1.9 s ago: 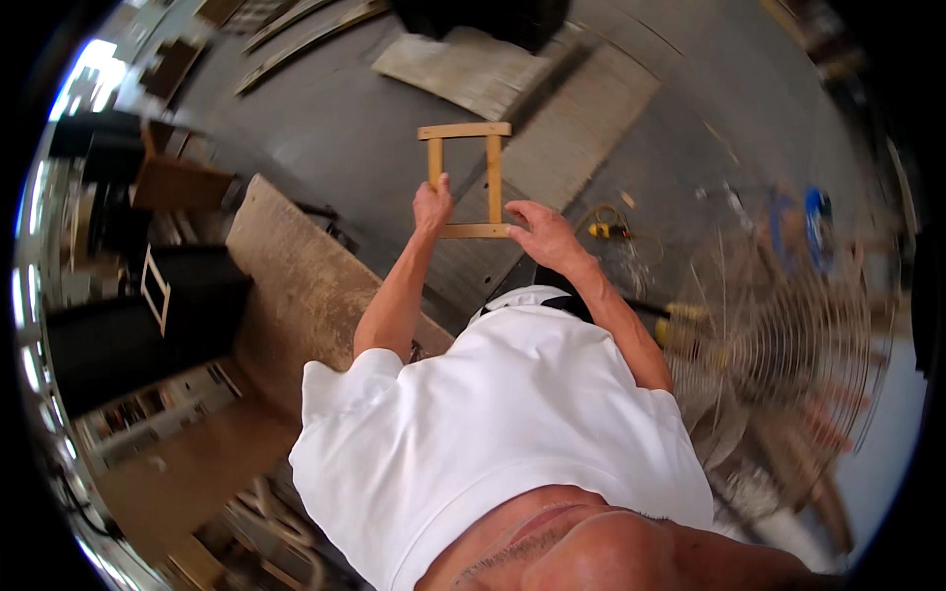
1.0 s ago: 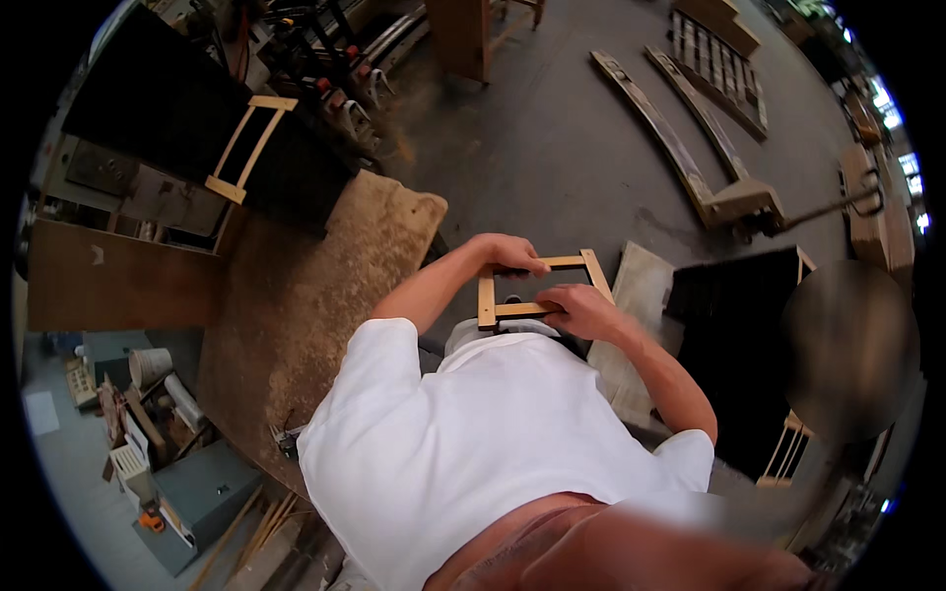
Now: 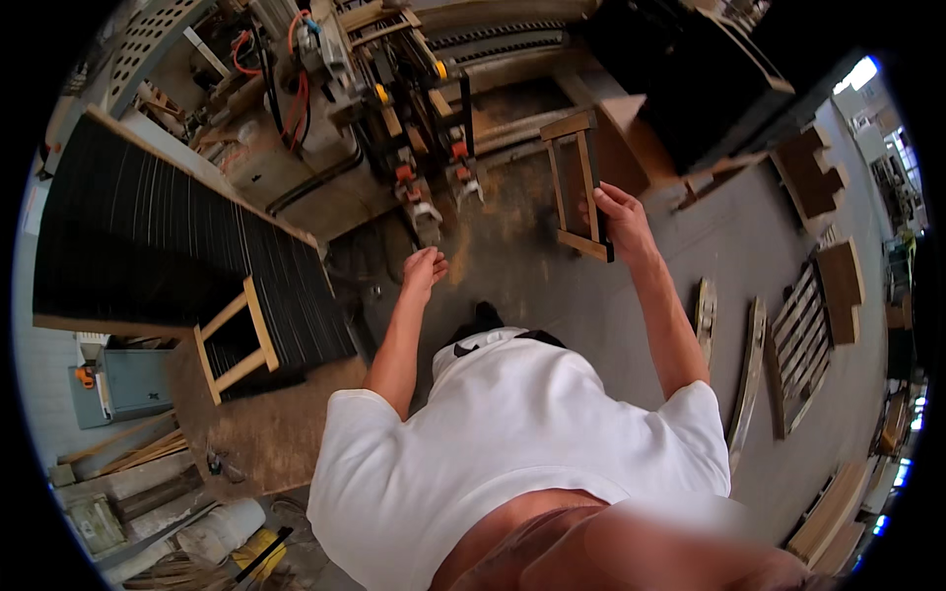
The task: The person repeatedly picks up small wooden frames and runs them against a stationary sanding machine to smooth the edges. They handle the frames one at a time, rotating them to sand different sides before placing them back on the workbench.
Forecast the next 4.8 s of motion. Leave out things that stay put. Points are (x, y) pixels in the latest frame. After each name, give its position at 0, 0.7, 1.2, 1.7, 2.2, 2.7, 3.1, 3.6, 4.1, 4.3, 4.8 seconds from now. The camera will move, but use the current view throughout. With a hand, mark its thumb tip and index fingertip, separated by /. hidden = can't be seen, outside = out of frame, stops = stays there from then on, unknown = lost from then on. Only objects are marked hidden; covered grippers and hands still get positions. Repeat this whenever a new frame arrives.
small wooden frame: (576, 186) (511, 44) (459, 20) (380, 46) (369, 43) (368, 42) (366, 40) (364, 41) (366, 35) (364, 31) (386, 22)
small wooden frame: (381, 25) (381, 25) (395, 42) (424, 165) (420, 254) (440, 259) (428, 248) (412, 232) (325, 291) (260, 361) (232, 337)
left hand: (434, 244)/(438, 245) (394, 44)/(391, 59) (394, 64)/(397, 69) (435, 207)/(434, 209) (431, 283)/(430, 283) (451, 280)/(453, 284) (440, 271)/(441, 274) (433, 261)/(431, 266) (353, 345)/(348, 347) (271, 411)/(270, 412) (235, 365)/(237, 384)
right hand: (597, 190)/(586, 185) (515, 27)/(514, 33) (473, 19)/(471, 17) (387, 54)/(384, 50) (381, 47)/(384, 46) (383, 43)/(387, 41) (381, 44)/(380, 42) (380, 46)/(383, 41) (380, 36)/(376, 31) (369, 29)/(367, 26) (442, 124)/(440, 124)

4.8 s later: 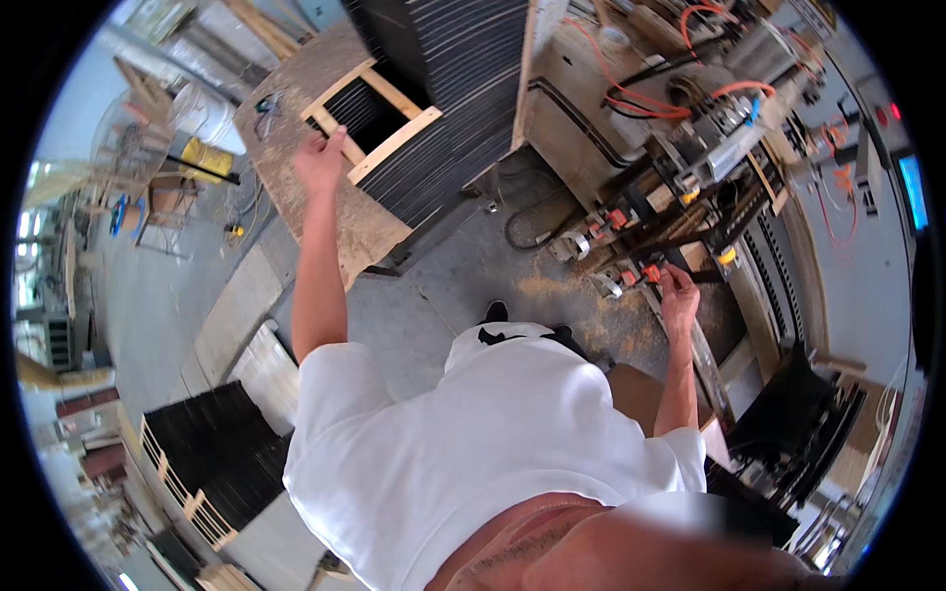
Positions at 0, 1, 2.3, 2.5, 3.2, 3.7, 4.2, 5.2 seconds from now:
small wooden frame: (769, 171) (769, 171) (740, 186) (714, 222) (637, 244) (604, 252) (572, 246) (369, 117)
small wooden frame: (370, 120) (389, 118) (389, 118) (389, 118) (389, 118) (389, 118) (389, 118) hidden
small wooden frame: hidden hidden (798, 269) (766, 201) (757, 158) (757, 155) (754, 151) (767, 168)
left hand: (345, 128)/(330, 134) (531, 165)/(524, 143) (719, 187)/(716, 189) (681, 223)/(679, 224) (587, 259)/(587, 259) (567, 266)/(563, 265) (521, 275)/(517, 263) (321, 126)/(313, 128)
right hand: (665, 271)/(666, 266) (782, 539)/(790, 544) (783, 294)/(788, 283) (756, 226)/(757, 212) (751, 180)/(747, 165) (753, 178)/(750, 166) (759, 178)/(756, 170) (628, 275)/(630, 268)

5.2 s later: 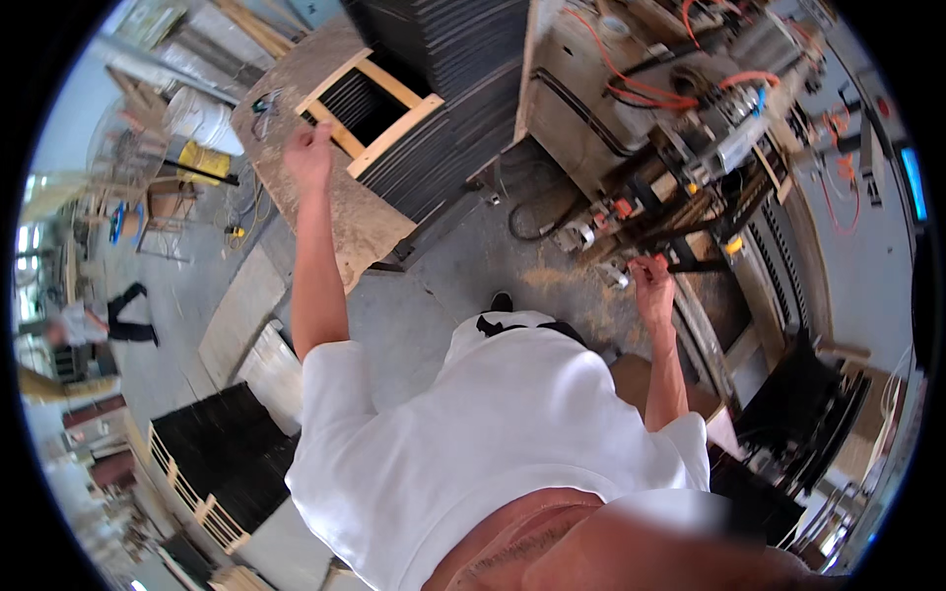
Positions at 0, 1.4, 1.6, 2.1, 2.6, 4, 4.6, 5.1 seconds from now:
small wooden frame: (772, 163) (772, 163) (772, 163) (753, 170) (691, 244) (573, 261) (336, 137) (373, 105)
small wooden frame: hidden (825, 489) (833, 427) (811, 261) (758, 164) (761, 140) (771, 160) (771, 160)
left hand: (325, 121)/(316, 124) (720, 197)/(715, 196) (744, 165)/(733, 165) (735, 175)/(732, 178) (645, 258)/(645, 255) (557, 271)/(551, 266) (298, 159)/(304, 159) (359, 115)/(334, 112)
right hand: (638, 266)/(640, 260) (783, 521)/(800, 515) (797, 463)/(810, 455) (793, 293)/(800, 282) (746, 184)/(746, 171) (758, 164)/(758, 152) (731, 171)/(731, 163) (668, 263)/(670, 257)

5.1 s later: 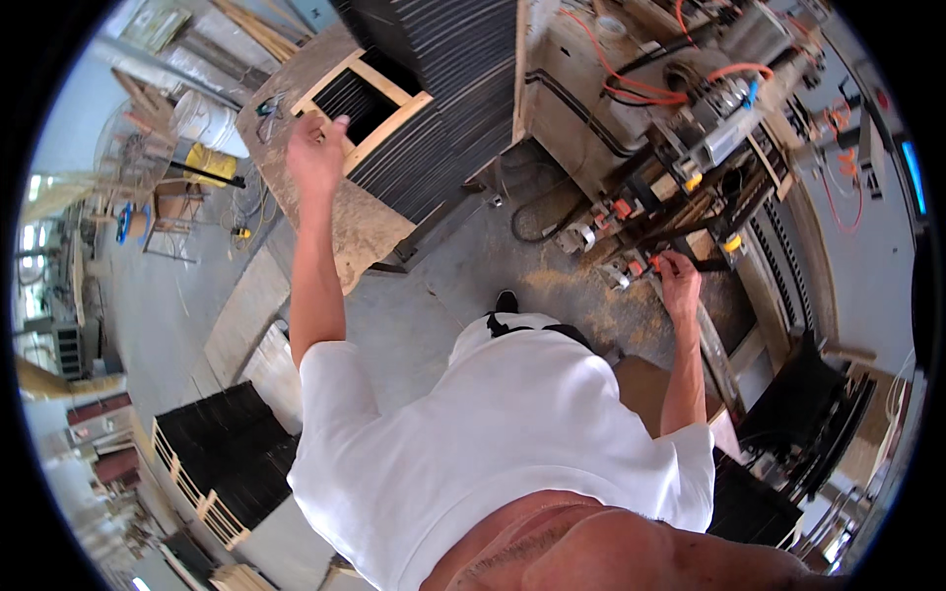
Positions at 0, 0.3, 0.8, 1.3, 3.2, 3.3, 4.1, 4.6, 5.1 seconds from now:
small wooden frame: (772, 158) (772, 158) (772, 158) (772, 158) (623, 232) (619, 234) (516, 230) (323, 127) (357, 106)
small wooden frame: (770, 552) (770, 552) (770, 552) (767, 554) (757, 137) (758, 139) (760, 138) (769, 152) (769, 152)
left hand: (349, 121)/(325, 118) (398, 132)/(381, 112) (547, 162)/(542, 144) (716, 209)/(715, 201) (599, 248)/(598, 249) (596, 249)/(596, 249) (492, 255)/(490, 247) (280, 142)/(289, 144) (386, 117)/(356, 99)
right hand: (663, 259)/(665, 253) (686, 294)/(688, 287) (802, 454)/(814, 453) (757, 556)/(765, 558) (749, 155)/(746, 151) (748, 155)/(747, 152) (757, 151)/(760, 139) (695, 179)/(697, 170) (692, 258)/(696, 253)

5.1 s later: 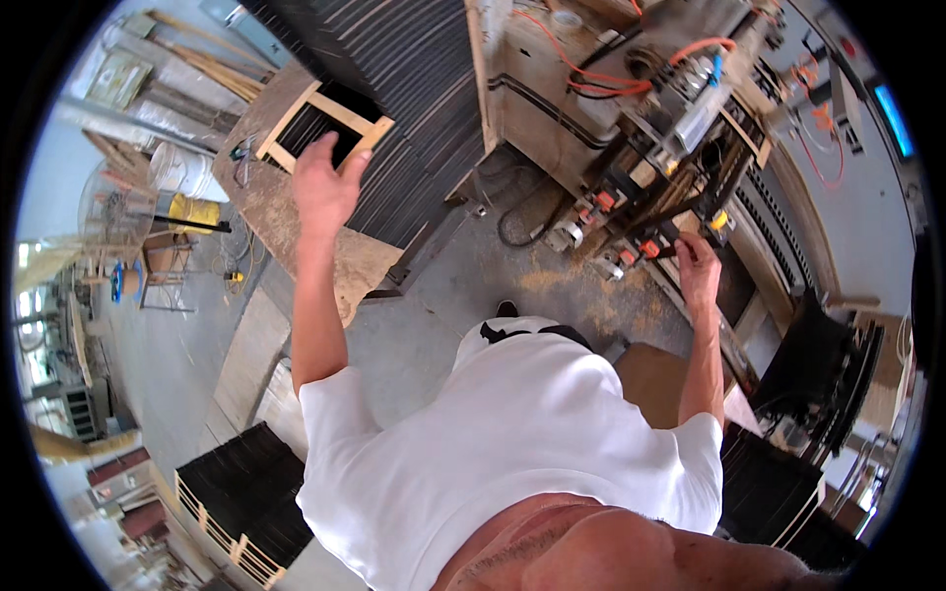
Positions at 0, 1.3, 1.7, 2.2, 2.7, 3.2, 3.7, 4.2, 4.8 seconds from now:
small wooden frame: (745, 127) (745, 127) (736, 121) (704, 186) (641, 228) (603, 239) (572, 250) (330, 232) (322, 136)
small wooden frame: hidden (808, 508) (826, 362) (740, 160) (721, 118) (725, 109) (725, 104) (732, 108) (746, 126)
left hand: (358, 149)/(326, 135) (709, 152)/(699, 149) (725, 119)/(714, 121) (675, 192)/(674, 193) (602, 247)/(601, 246) (577, 256)/(574, 256) (553, 266)/(549, 262) (297, 264)/(300, 255) (296, 149)/(283, 158)
right hand: (682, 245)/(684, 239) (791, 519)/(800, 517) (812, 393)/(823, 387) (747, 186)/(748, 175) (727, 142)/(724, 130) (735, 138)/(734, 137) (732, 132)/(726, 118) (735, 115)/(737, 105) (685, 224)/(686, 217)

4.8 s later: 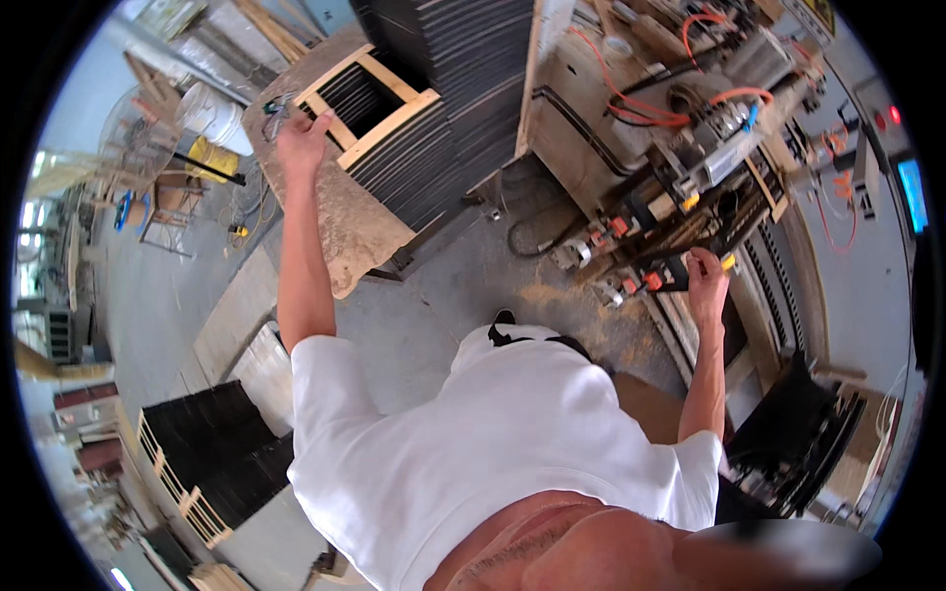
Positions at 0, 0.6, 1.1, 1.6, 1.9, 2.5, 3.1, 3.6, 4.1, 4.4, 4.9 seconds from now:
small wooden frame: (766, 177) (766, 177) (766, 177) (766, 177) (760, 178) (718, 233) (658, 254) (622, 260) (605, 257) (520, 239) (326, 136)
small wooden frame: (750, 565) (750, 565) (751, 560) (785, 536) (815, 421) (768, 198) (765, 169) (762, 165) (764, 163) (765, 165) (765, 177)
left hand: (336, 112)/(321, 119) (418, 121)/(394, 99) (605, 234)/(606, 219) (729, 209)/(721, 203) (747, 166)/(733, 168) (683, 234)/(682, 234) (614, 265)/(612, 266) (587, 271)/(582, 270) (565, 278)/(560, 273) (466, 274)/(463, 265) (283, 143)/(289, 144)
right hand: (693, 257)/(695, 252) (720, 350)/(725, 344) (756, 540)/(764, 548) (761, 545)/(772, 544) (787, 447)/(800, 440) (748, 216)/(751, 202) (746, 186)/(743, 169) (746, 180)/(743, 166) (748, 179)/(746, 168) (758, 183)/(759, 173) (689, 202)/(691, 193)

